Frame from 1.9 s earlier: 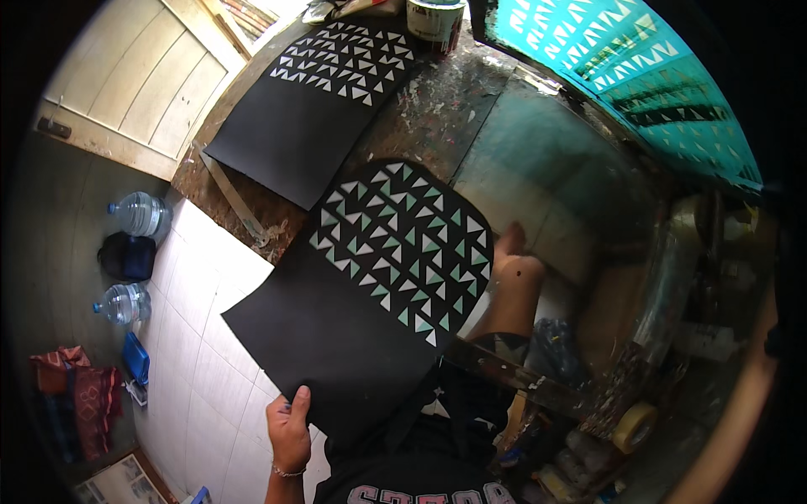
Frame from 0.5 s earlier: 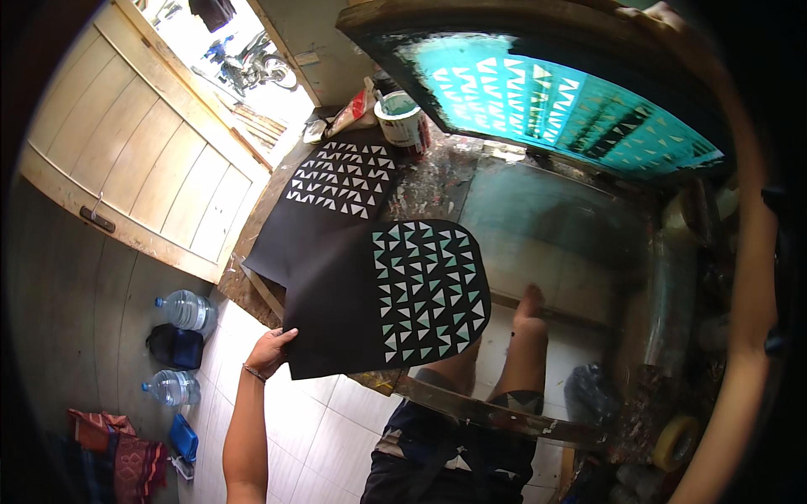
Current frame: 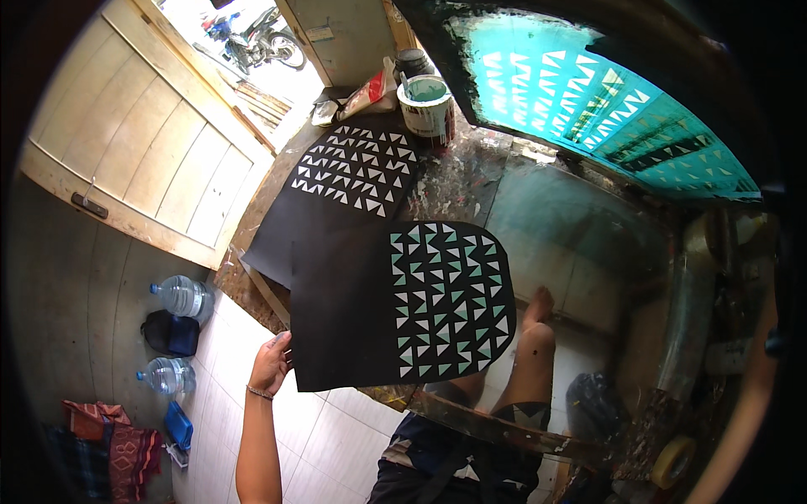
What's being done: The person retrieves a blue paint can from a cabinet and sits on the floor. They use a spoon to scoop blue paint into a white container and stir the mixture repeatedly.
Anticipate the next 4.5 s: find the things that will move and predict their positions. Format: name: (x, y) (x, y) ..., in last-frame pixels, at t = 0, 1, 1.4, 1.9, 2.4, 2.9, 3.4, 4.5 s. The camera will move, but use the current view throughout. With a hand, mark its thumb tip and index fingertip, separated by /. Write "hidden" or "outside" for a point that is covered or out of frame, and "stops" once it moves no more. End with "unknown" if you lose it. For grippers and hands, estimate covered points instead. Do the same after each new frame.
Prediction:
black sheet with white and teal triangles: (396, 304) (304, 217) (301, 221) (301, 221) (301, 221) (301, 221) (301, 221) (262, 347)
wooden screen printing frame with teal mesh: (605, 98) (603, 98) (602, 98) (603, 239) (544, 262) stops
wooden squeegee: hidden hidden hidden (676, 268) (568, 365) (532, 375) stops
left hand: (287, 333)/(299, 335) (233, 178)/(224, 177) (259, 149)/(227, 125) (453, 235)/(457, 204) (448, 322)/(451, 314) (450, 369)/(442, 340) (383, 501)/(369, 492) (318, 428)/(332, 410)

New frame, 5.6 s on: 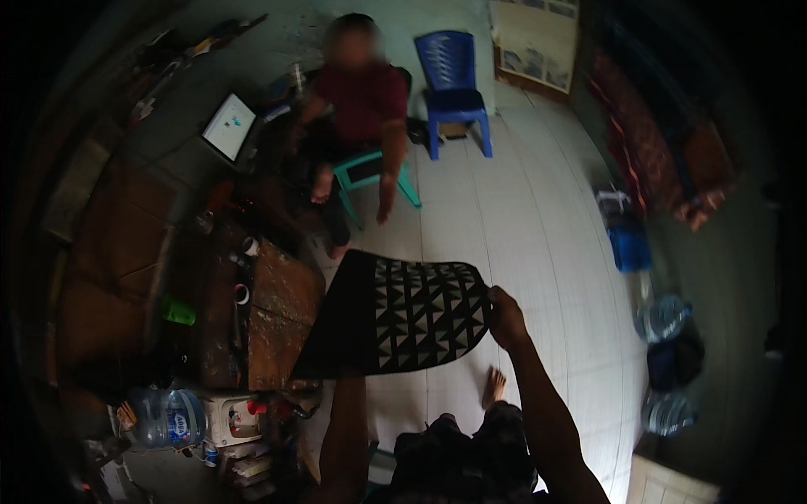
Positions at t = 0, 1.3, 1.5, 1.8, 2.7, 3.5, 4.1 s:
black sheet with white and teal triangles: (393, 315) (368, 247) (365, 241) (297, 130) stops
left hand: (332, 324)/(349, 308) (310, 278)/(317, 260) (310, 276)/(316, 257) (345, 308)/(357, 291) (486, 307)/(490, 304) (502, 304)/(503, 300) (519, 295)/(522, 299)
right hand: (491, 290)/(481, 296) (417, 175)/(416, 177) (418, 169)/(414, 177) (435, 185)/(435, 193) (493, 188)/(495, 192) (501, 189)/(503, 191) (503, 201)/(504, 202)

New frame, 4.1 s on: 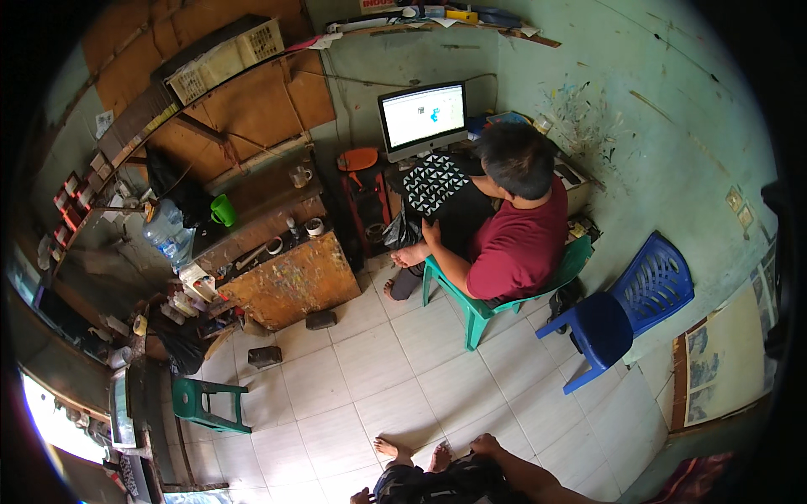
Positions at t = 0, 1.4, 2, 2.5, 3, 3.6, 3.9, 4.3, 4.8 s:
left hand: (364, 487)/(367, 489) (364, 480)/(366, 482) (365, 481)/(367, 484) (357, 485)/(358, 482) (327, 447)/(330, 441) (267, 503)/(248, 465) (229, 500)/(225, 491) (195, 497)/(196, 496) (184, 502)/outside
right hand: (468, 449)/(472, 448) (467, 451)/(471, 447) (468, 447)/(470, 449) (446, 466)/(452, 463) (442, 468)/(446, 466) (425, 471)/(427, 469) (360, 467)/(362, 465) (274, 474)/(281, 468) (206, 461)/(214, 459)

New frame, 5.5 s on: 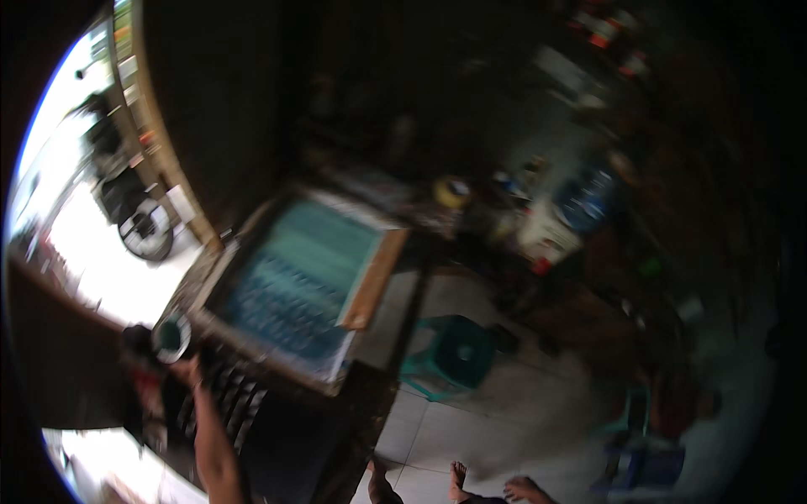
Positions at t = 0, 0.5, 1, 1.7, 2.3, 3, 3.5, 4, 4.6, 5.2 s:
white container of green paint: (173, 339) hidden hidden (617, 398) (561, 370) (542, 372) (541, 372) (539, 373) (539, 376) (542, 382)
dark rectangular block: (549, 345) (549, 345) (549, 345) (549, 345) (549, 345) (545, 342) (545, 353) (543, 381) (555, 382) (555, 382)
paint-splattered wooden cabinet door: (596, 328) (596, 328) (596, 328) (596, 328) (596, 328) (596, 328) (596, 328) (596, 328) (603, 333) (609, 354)
left hand: (206, 331)/(164, 338) (251, 298)/(202, 285) (519, 372)/(493, 328) (582, 417)/(585, 381) (542, 385)/(540, 363) (522, 385)/(529, 366) (522, 385)/(529, 366) (523, 387)/(530, 368) (523, 388)/(530, 370) (525, 393)/(534, 374)
right hand: (502, 485)/(500, 486) (498, 486)/(496, 487) (487, 477)/(481, 480) (517, 489)/(513, 490) (539, 405)/(542, 403) (538, 353)/(549, 338) (538, 367)/(548, 353) (534, 398)/(548, 388) (560, 338)/(576, 344) (563, 367)/(564, 368)

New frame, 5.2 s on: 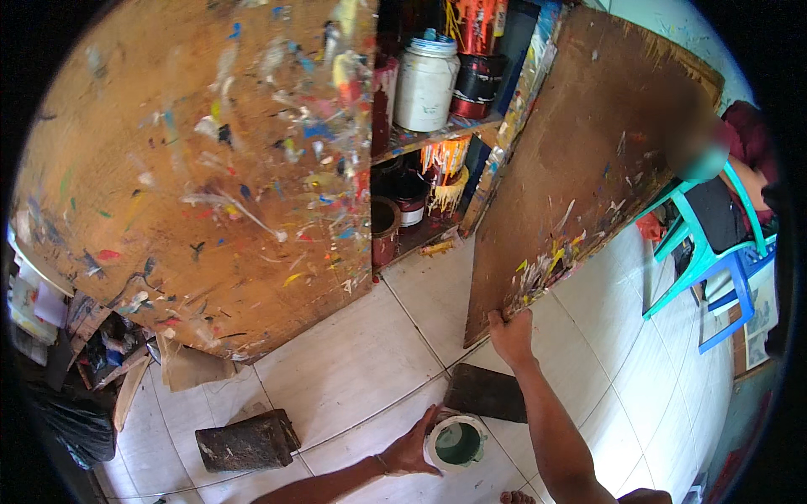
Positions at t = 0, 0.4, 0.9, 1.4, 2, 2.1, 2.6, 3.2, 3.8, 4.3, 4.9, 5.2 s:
paint-splattered wooden cabinet door: (586, 164) (581, 172) (554, 152) (498, 126) (469, 112) stops
paint-splattered wooden cabinet door: (208, 176) (208, 176) (196, 157) (182, 300) (108, 492) (99, 486) stops
blue paint can: hidden hidden hidden (302, 225) (302, 225) (302, 225) (298, 214) (359, 327) (286, 237) (269, 226) (292, 284) (286, 267)
left hand: (444, 473)/(434, 404) (392, 281)/(403, 251) (370, 279)/(363, 275) (369, 410)/(375, 387) outside/(390, 487) outside/(398, 476) outside/(372, 469) (423, 498)/(388, 458) outside/(347, 476) outside/(360, 482) outside/(365, 486) outside/(372, 486)
right hand: (492, 313)/(497, 309) (494, 318)/(500, 308) (483, 316)/(505, 268) (437, 305)/(481, 250) (382, 268)/(432, 230) (359, 289)/(392, 243) (279, 240)/(322, 189) (359, 359)/(367, 269) (274, 269)/(309, 212) (257, 248)/(294, 201) (297, 321)/(315, 245) (290, 312)/(314, 239)

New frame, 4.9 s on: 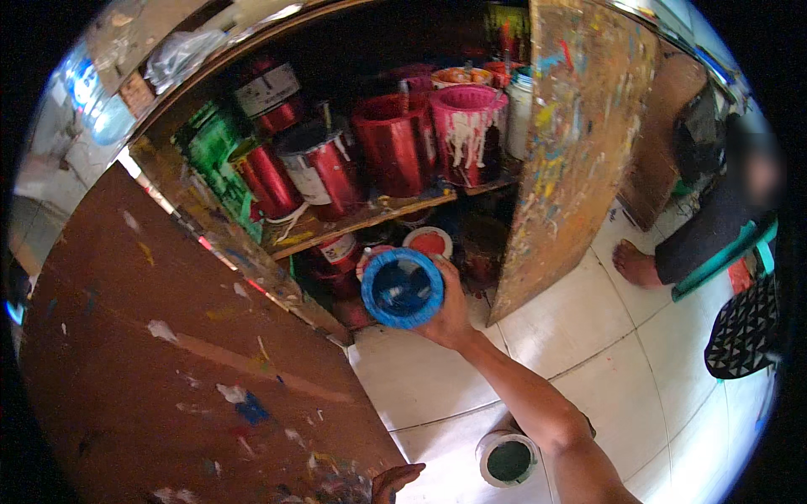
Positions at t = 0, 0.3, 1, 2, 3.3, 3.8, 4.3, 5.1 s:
black sheet with white and teal triangles: (750, 321) (750, 321) (750, 321) (666, 427) outside outside stops
paint-splattered wooden cabinet door: (580, 151) (580, 151) (580, 151) (580, 151) (580, 151) (580, 151) (603, 196) (684, 223)
paint-splattered wooden cabinet door: (177, 372) (177, 372) (177, 372) (177, 372) (177, 372) (302, 200) (277, 197) (243, 254)
blue paint can: (402, 289) (398, 273) (383, 233) hidden hidden hidden (421, 236) (421, 236)
left hand: outside/(413, 471) outside/(419, 472) outside/(405, 473) outside (570, 492)/(564, 492) (487, 342)/(482, 324) (484, 381)/(481, 361) (482, 388)/(484, 366)
right hand: (398, 319)/(427, 256) (395, 310)/(427, 251) (360, 258)/(396, 219) (663, 458)/(654, 458) outside (545, 361)/(538, 337) (531, 344)/(533, 333) (478, 281)/(512, 248)

